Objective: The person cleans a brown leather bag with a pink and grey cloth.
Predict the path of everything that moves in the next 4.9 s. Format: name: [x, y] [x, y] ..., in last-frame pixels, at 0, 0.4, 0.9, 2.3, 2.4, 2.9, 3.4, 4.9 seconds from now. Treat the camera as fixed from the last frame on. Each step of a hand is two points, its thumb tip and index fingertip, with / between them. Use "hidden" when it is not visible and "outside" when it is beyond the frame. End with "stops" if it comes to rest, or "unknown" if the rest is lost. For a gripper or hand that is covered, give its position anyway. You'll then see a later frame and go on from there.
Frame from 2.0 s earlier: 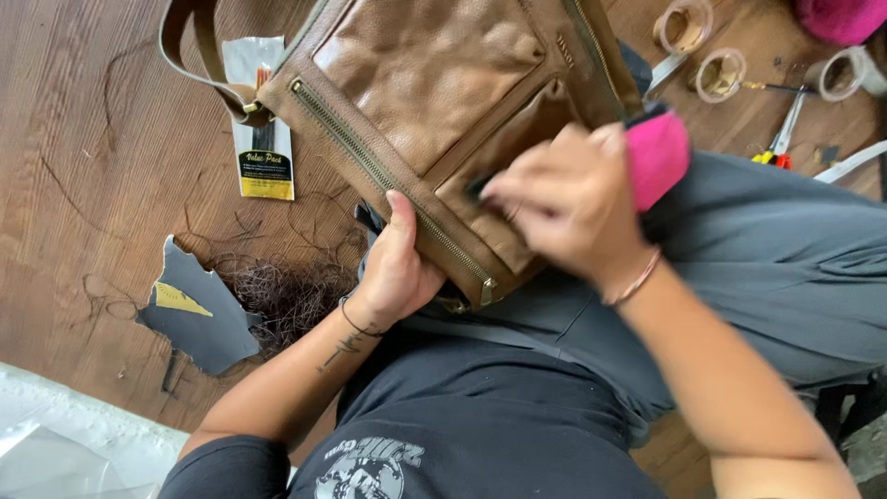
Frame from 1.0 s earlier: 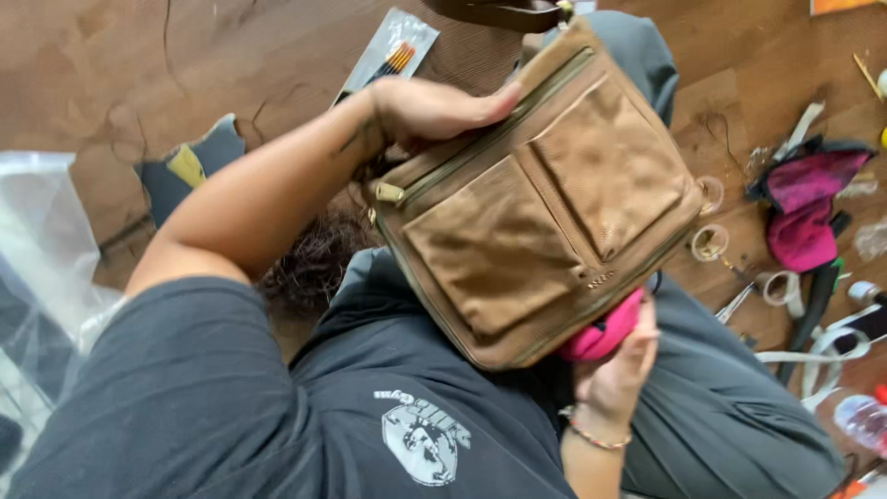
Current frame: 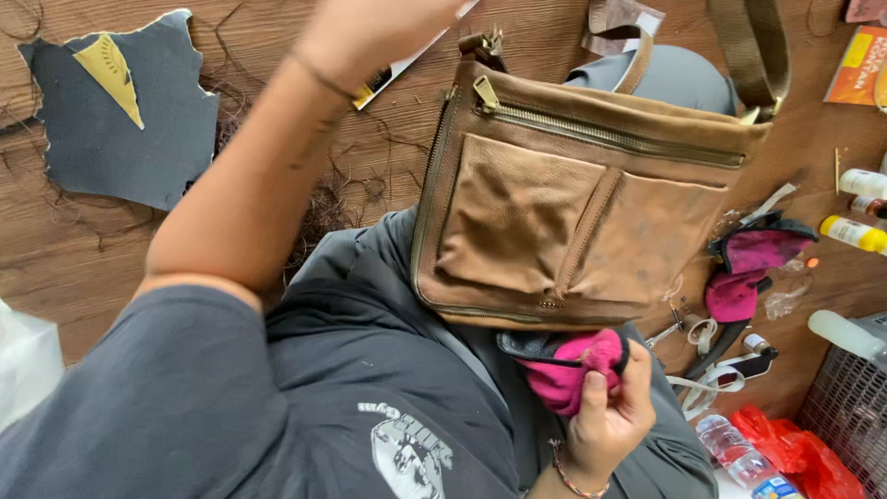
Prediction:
brown leather bag: [585, 208] [584, 185] [597, 226] [593, 242] [585, 236] [580, 243] [573, 242] [573, 245]
pink and grey cloth: [568, 369] [601, 349] [620, 309] [696, 308] [666, 276] [653, 344] [640, 358] [642, 392]
left hand: [549, 2]/[549, 26] [462, 135]/[498, 103] [457, 233]/[512, 187] [471, 274]/[463, 218] [463, 269]/[460, 217] [454, 204]/[498, 152] [424, 185]/[408, 176] [590, 212]/[566, 232]
right hand: [598, 370]/[595, 353] [600, 346]/[672, 339] [613, 308]/[617, 296] [555, 287]/[559, 254] [606, 271]/[600, 236] [658, 330]/[656, 345] [648, 371]/[685, 348] [674, 456]/[655, 443]

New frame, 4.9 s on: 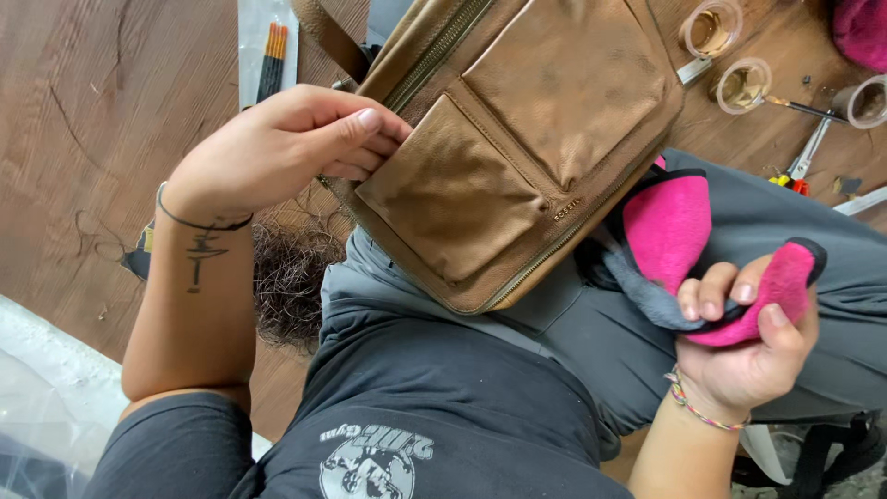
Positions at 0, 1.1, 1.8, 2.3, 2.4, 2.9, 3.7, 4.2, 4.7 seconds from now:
brown leather bag: [506, 139] [466, 125] [426, 131] hidden hidden hidden [502, 109] [504, 102] [483, 96]
pink and grey cloth: [686, 249] [737, 184] [719, 170] [400, 243] [383, 268] [302, 307] [647, 306] [687, 281] [647, 279]
left hand: [380, 117]/[415, 146] [355, 120]/[387, 141] [311, 153]/[345, 149] unknown
right hand: [770, 311]/[746, 305] [767, 109]/[740, 87] [781, 102]/[755, 80] [417, 220]/[414, 173] [404, 246]/[400, 199] [295, 278]/[266, 237] [530, 306]/[529, 268] [605, 260]/[604, 229] [550, 259]/[545, 273]

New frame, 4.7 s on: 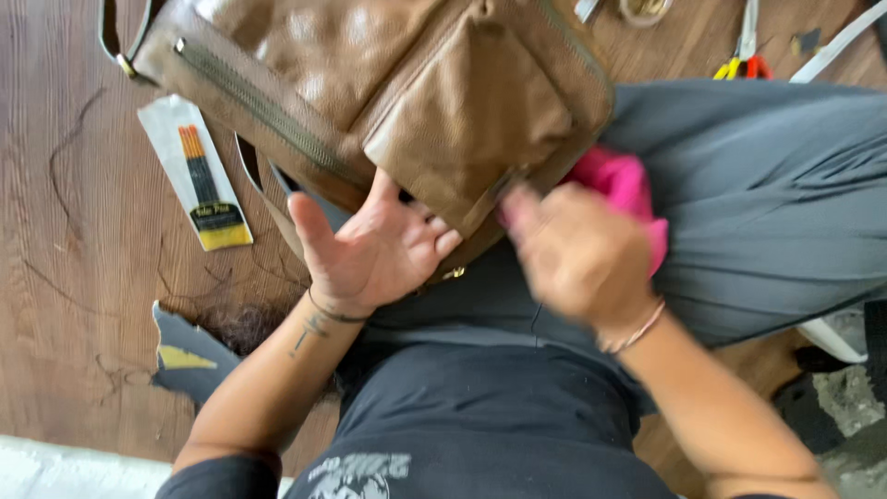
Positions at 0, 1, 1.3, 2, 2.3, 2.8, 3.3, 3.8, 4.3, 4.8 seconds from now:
brown leather bag: [402, 76] [397, 71] [397, 74] [397, 78] [391, 72] [387, 69] [383, 69] [381, 81] [375, 80] [384, 89]
pink and grey cloth: [618, 191] [591, 222] [597, 221] [598, 208] [600, 198] [588, 216] [587, 193] [584, 165] [558, 192] [551, 178]
left hand: [292, 201]/[418, 129] [282, 202]/[417, 132] [280, 199]/[419, 126] [272, 197]/[412, 126] [271, 200]/[411, 130] [272, 197]/[411, 125] [276, 197]/[416, 123] [274, 192]/[415, 121] [269, 195]/[419, 121] [278, 195]/[425, 120]
right hand: [515, 209]/[519, 225] [475, 254]/[462, 235] [486, 242]/[475, 233] [495, 231]/[515, 262] [508, 210]/[538, 248] [477, 247]/[463, 218] [478, 219]/[496, 257] [501, 181]/[485, 155] [460, 230]/[447, 200] [440, 204]/[422, 185]

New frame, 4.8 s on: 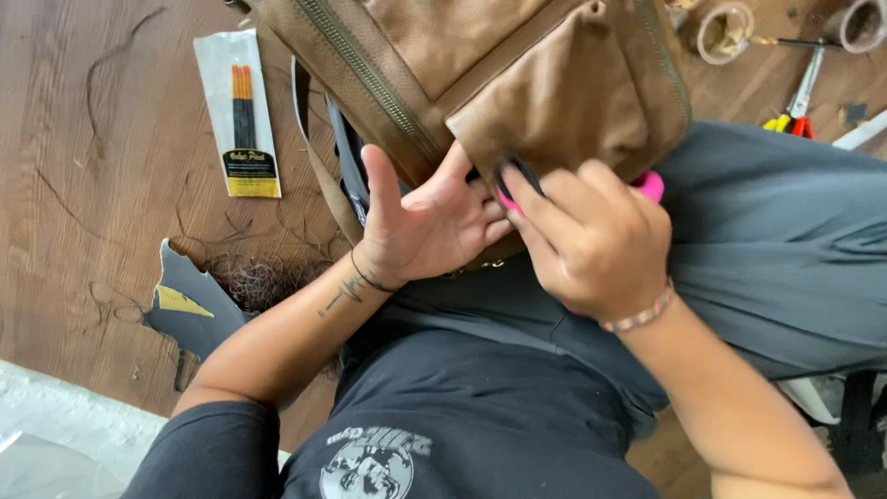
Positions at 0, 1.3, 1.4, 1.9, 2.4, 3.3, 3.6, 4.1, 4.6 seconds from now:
brown leather bag: [488, 69] [484, 69] [480, 65] [482, 66] [480, 62] [497, 69] [444, 93] [442, 84] [441, 78]
pink and grey cloth: [640, 189] [509, 148] [521, 153] [484, 140] [499, 126] [715, 220] [625, 227] [571, 211] [479, 164]
left hand: [364, 152]/[509, 110] [364, 137]/[507, 104] [361, 140]/[511, 111] [358, 132]/[501, 104] [362, 131]/[506, 101] [339, 144]/[478, 127] [313, 191]/[461, 140] [336, 134]/[497, 106] [340, 138]/[493, 109]
right hand: [518, 193]/[503, 171] [513, 171]/[503, 132] [518, 179]/[510, 140] [482, 167]/[478, 124] [502, 150]/[487, 107] [805, 202]/[760, 148] [647, 215]/[672, 132] [570, 211]/[577, 158] [483, 189]/[474, 148]

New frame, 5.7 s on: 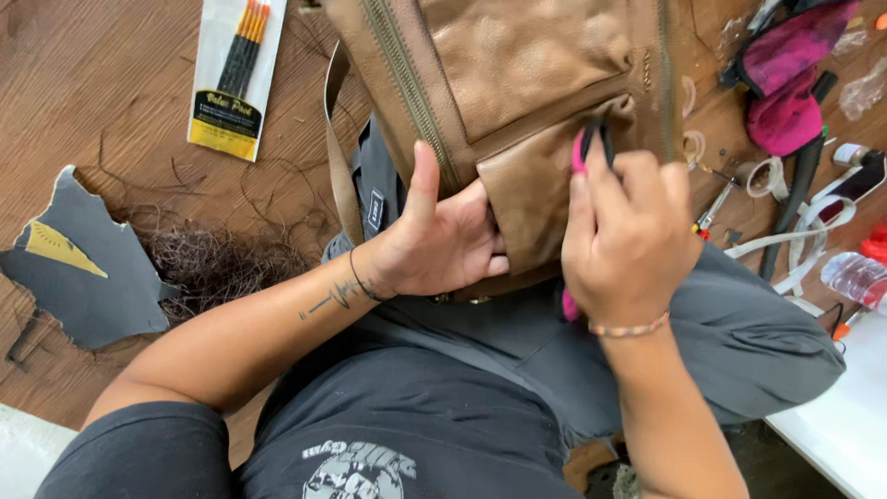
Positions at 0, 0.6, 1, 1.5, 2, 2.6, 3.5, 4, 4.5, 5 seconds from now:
brown leather bag: [524, 118] [533, 136] [532, 141] [546, 143] [546, 134] [538, 95] [533, 72] [546, 76] [558, 103] [559, 119]
pink and grey cloth: [589, 152] [619, 265] [636, 246] [667, 284] [707, 278] [682, 226] [664, 224] [726, 246] [627, 246] [634, 235]
left hand: [420, 147]/[555, 157] [404, 141]/[546, 148] [407, 152]/[542, 148] [467, 168]/[562, 209] [453, 142]/[578, 188] [439, 117]/[558, 104] [433, 104]/[554, 112] [474, 106]/[578, 112] [463, 106]/[600, 119] [448, 101]/[587, 118]
right hand: [581, 171]/[588, 133] [590, 293]/[597, 255] [602, 263]/[615, 228] [727, 295]/[719, 244] [829, 255]/[811, 212] [719, 146]/[716, 125] [687, 166]/[668, 153] [785, 223]/[762, 194] [589, 273]/[588, 245] [578, 249]/[576, 223]

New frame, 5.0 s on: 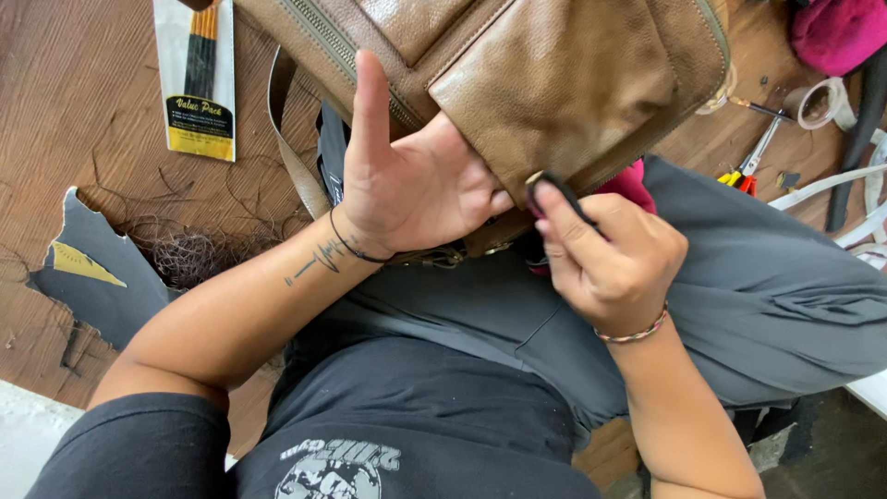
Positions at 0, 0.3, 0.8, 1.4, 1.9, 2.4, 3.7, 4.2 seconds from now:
brown leather bag: [499, 67] [506, 70] [509, 77] [509, 76] [505, 64] [499, 80] [472, 40] [478, 35]
pink and grey cloth: [613, 191] [618, 190] [620, 198] [624, 192] [627, 195] [625, 188] [510, 169] [467, 134]
left hand: [358, 65]/[541, 60] [354, 64]/[539, 59] [357, 63]/[541, 57] [352, 67]/[542, 60] [354, 70]/[540, 60] [351, 65]/[541, 54] [342, 62]/[542, 59] [344, 53]/[518, 52]
right hand: [550, 215]/[544, 186] [555, 215]/[549, 189] [545, 229]/[536, 208] [557, 217]/[545, 193] [556, 221]/[550, 197] [540, 204]/[529, 177] [501, 186]/[492, 165] [467, 142]/[457, 127]

